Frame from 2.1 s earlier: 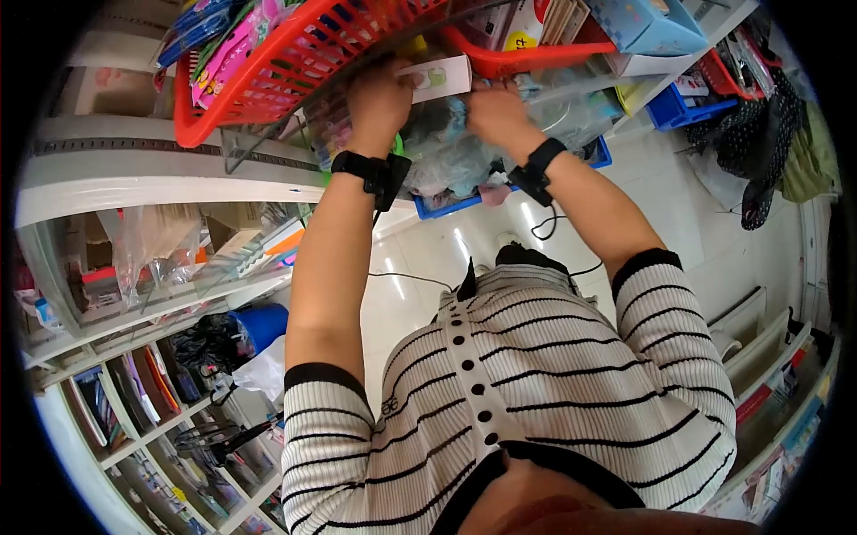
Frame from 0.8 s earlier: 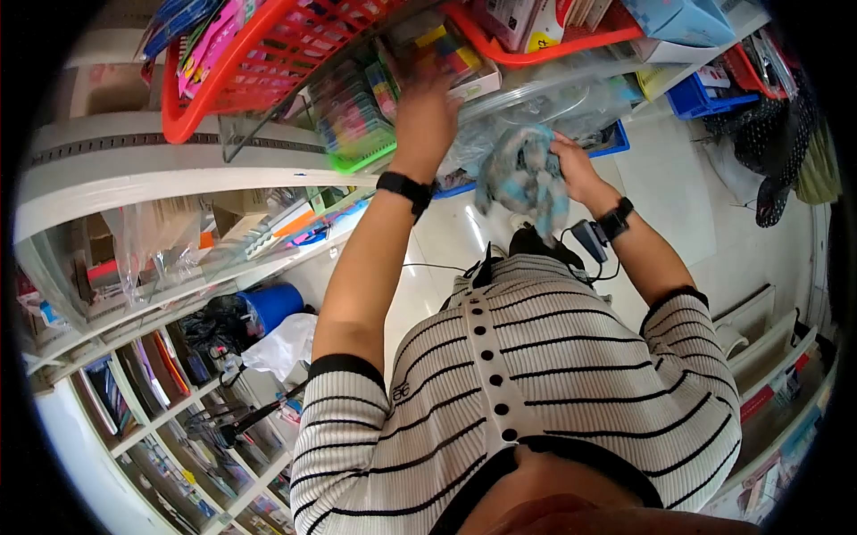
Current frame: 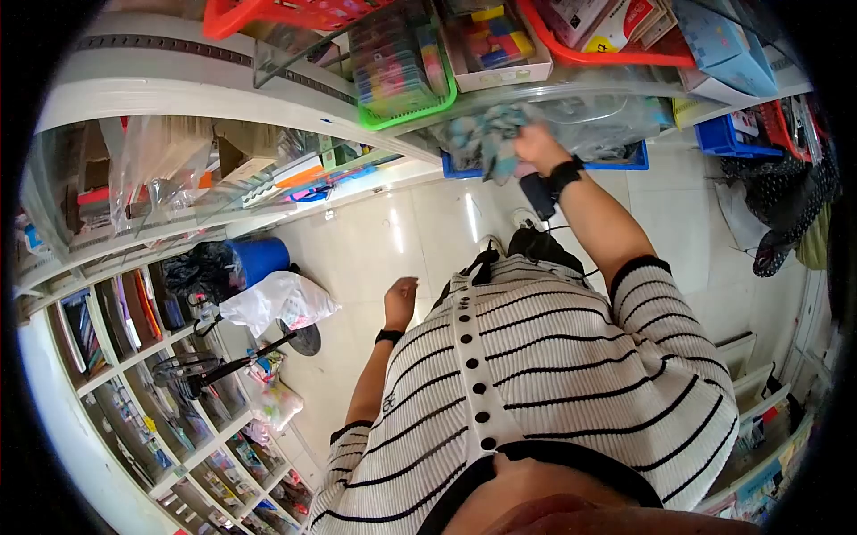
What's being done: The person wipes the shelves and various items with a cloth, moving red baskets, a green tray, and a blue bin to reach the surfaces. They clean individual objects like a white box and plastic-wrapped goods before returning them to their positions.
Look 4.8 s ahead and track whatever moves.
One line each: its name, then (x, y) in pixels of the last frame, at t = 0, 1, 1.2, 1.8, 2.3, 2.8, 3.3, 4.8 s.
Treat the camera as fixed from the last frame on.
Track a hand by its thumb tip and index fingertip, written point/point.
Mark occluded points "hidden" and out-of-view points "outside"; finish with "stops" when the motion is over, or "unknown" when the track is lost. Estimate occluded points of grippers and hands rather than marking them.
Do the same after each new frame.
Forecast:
blue and grey striped cloth: (489, 136) (486, 135) (467, 141) (540, 130) (413, 151) (406, 154) (431, 143) (464, 135)
left hand: (413, 284)/(413, 280) (412, 317)/(415, 313) (413, 291)/(417, 287) (375, 140)/(371, 117) (360, 230)/(354, 212) (375, 307)/(376, 299) (392, 324)/(395, 316) (400, 319)/(402, 311)
right hand: (501, 132)/(492, 126) (497, 129)/(488, 115) (474, 116)/(468, 108) (558, 117)/(550, 111) (419, 135)/(432, 127) (426, 153)/(430, 141) (448, 151)/(451, 142) (473, 124)/(470, 112)

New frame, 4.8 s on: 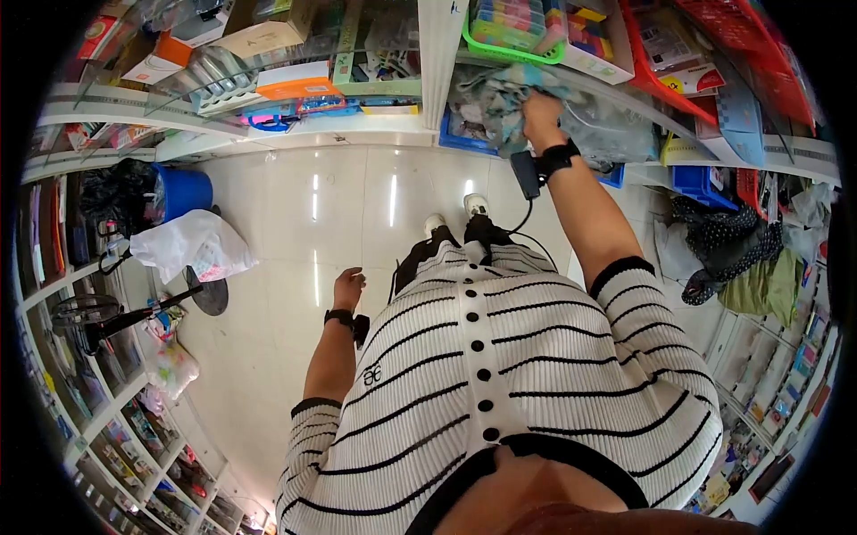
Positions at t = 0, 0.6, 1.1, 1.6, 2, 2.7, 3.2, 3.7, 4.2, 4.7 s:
blue and grey striped cloth: (506, 99) (503, 99) (484, 98) (618, 130) (688, 167) (664, 121) (664, 121) (672, 124) (703, 121) (712, 122)
white box of colourful erasers: (595, 43) (595, 43) (595, 43) (595, 43) (595, 43) (595, 43) (607, 44) (647, 55) stops
left hand: (360, 277)/(361, 270) (356, 285)/(358, 278) (360, 290)/(362, 283) (412, 183)/(411, 175) (538, 64)/(540, 81) (641, 90)/(643, 78) (608, 75)/(600, 66) (669, 103)/(674, 90) (665, 99)/(671, 90) (658, 96)/(670, 86)
right hand: (522, 93)/(520, 82) (510, 102)/(510, 90) (495, 98)/(496, 102) (612, 134)/(617, 115) (681, 163)/(685, 153) (665, 134)/(664, 117) (664, 134)/(668, 116) (669, 140)/(673, 123) (689, 132)/(697, 112) (701, 141)/(704, 119)

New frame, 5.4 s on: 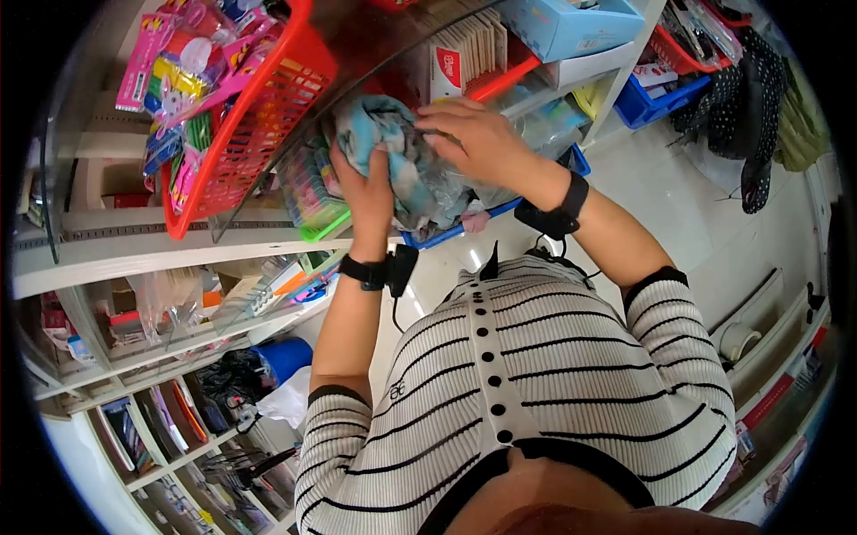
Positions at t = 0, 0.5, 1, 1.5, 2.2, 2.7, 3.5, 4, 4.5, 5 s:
blue and grey striped cloth: (382, 144) (391, 108) (370, 86) (348, 64) (393, 132) (401, 145) (416, 144) (496, 68) (516, 72) (524, 82)
red basket of carded packets: (466, 70) (477, 64) (460, 42) (458, 42) (486, 31) (486, 31) (486, 31) (486, 31) (474, 48) (462, 52)
red and white carded packet: (447, 72) (447, 72) (447, 72) (447, 72) (428, 77) (413, 81) (434, 78) (427, 93) stops
left hand: (383, 145)/(350, 127) (373, 82)/(345, 63) (354, 69)/(348, 57) (365, 50)/(358, 34) (376, 121)/(355, 105) (378, 137)/(356, 124) (399, 143)/(375, 125) (445, 134)/(429, 103) (433, 139)/(435, 113) (415, 141)/(423, 118)
right hand: (434, 143)/(422, 128) (464, 130)/(435, 118) (461, 128)/(437, 119) (465, 129)/(432, 115) (414, 97)/(394, 72) (432, 66)/(428, 50) (456, 103)/(449, 75) (507, 110)/(491, 69) (529, 111)/(514, 75) (538, 116)/(534, 71)

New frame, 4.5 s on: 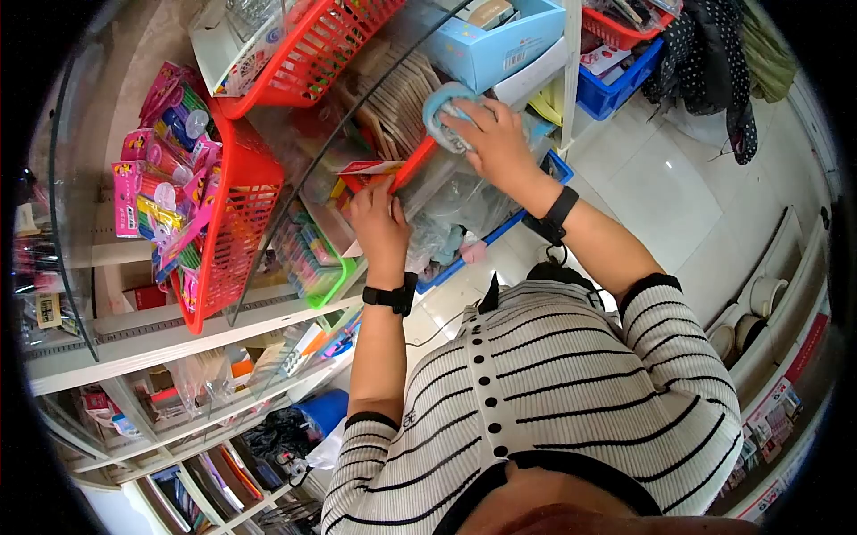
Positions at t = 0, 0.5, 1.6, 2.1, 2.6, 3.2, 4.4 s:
blue and grey striped cloth: (450, 115) (459, 124) (477, 135) (420, 214) (420, 226) (506, 150) (471, 55)
red basket of carded packets: (383, 123) (382, 123) (388, 132) (390, 129) (398, 134) (396, 123) (393, 122)
left hand: (393, 200)/(388, 176) (380, 205)/(380, 183) (391, 196)/(380, 187) (390, 195)/(382, 186) (394, 198)/(389, 186) (404, 184)/(391, 163) (484, 68)/(447, 58)
right hand: (474, 148)/(447, 120) (482, 151)/(465, 110) (481, 145)/(481, 138) (438, 205)/(430, 195) (437, 209)/(430, 201) (521, 165)/(511, 147) (457, 24)/(438, 9)

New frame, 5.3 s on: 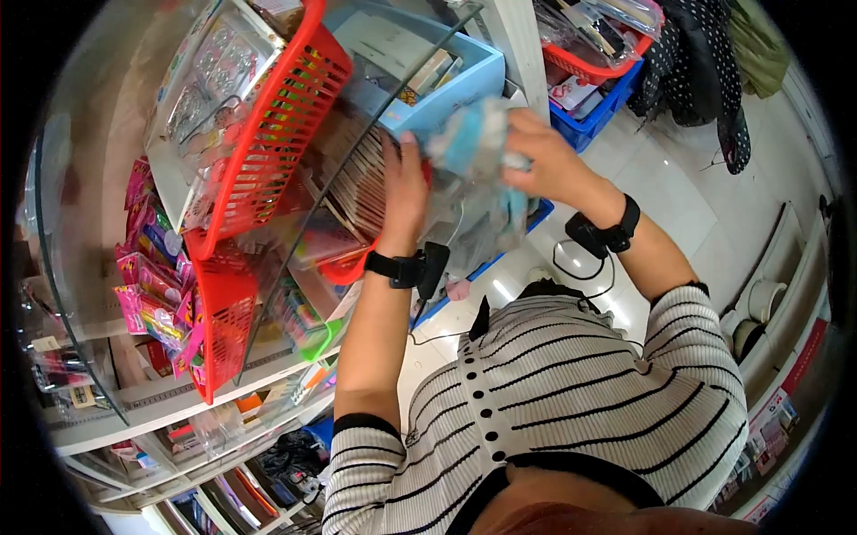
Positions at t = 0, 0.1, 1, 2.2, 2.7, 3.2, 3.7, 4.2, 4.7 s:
blue and grey striped cloth: (477, 147) (515, 115) (550, 85) outside outside (545, 32) (555, 78) (559, 104) (555, 122)
light blue cardboard box: (415, 74) (415, 77) (420, 80) (417, 72) (420, 78) (420, 76) (424, 76) (433, 85) (438, 99)
left hand: (411, 137)/(407, 127) (397, 129)/(398, 124) (394, 120)/(413, 126) (399, 121)/(418, 125) (397, 122)/(412, 123) (400, 122)/(425, 128) (392, 123)/(424, 145) (397, 123)/(416, 127) (397, 127)/(424, 135)
right hand: (504, 166)/(492, 140) (524, 143)/(522, 117) (531, 96)/(537, 80) unknown

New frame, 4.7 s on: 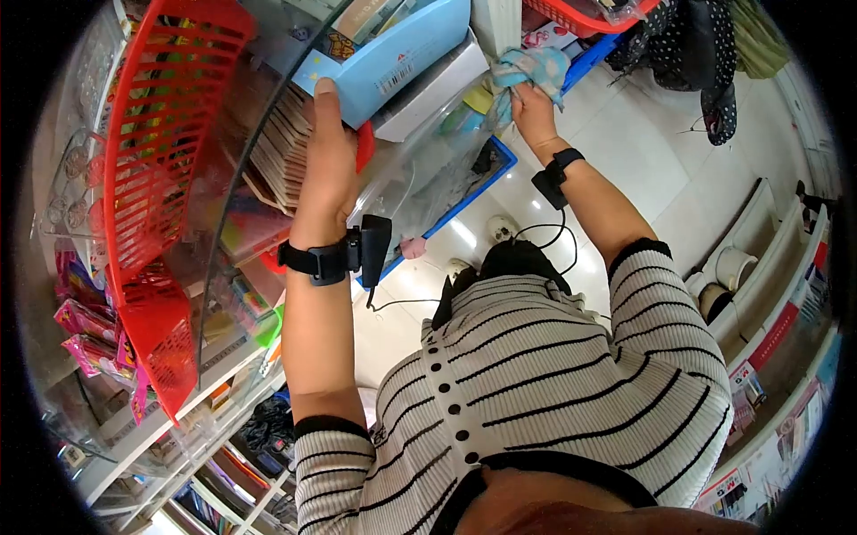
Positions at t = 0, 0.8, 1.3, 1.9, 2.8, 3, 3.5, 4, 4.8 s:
blue and grey striped cloth: (528, 75) (501, 86) (514, 78) (510, 55) (497, 90) (502, 88) (510, 95) (513, 120) (508, 109)
left hand: (325, 90)/(364, 94) (468, 279)/(469, 263) (460, 269)/(453, 256) (436, 236)/(422, 228) (434, 232)/(429, 227) stops
right hand: (515, 93)/(509, 82) (511, 72)/(515, 52) (505, 80)/(505, 67) (521, 64)/(522, 54) (497, 83)/(499, 78) (502, 95)/(505, 88) (511, 104)/(510, 96) (519, 123)/(516, 116) (513, 119)/(507, 114)

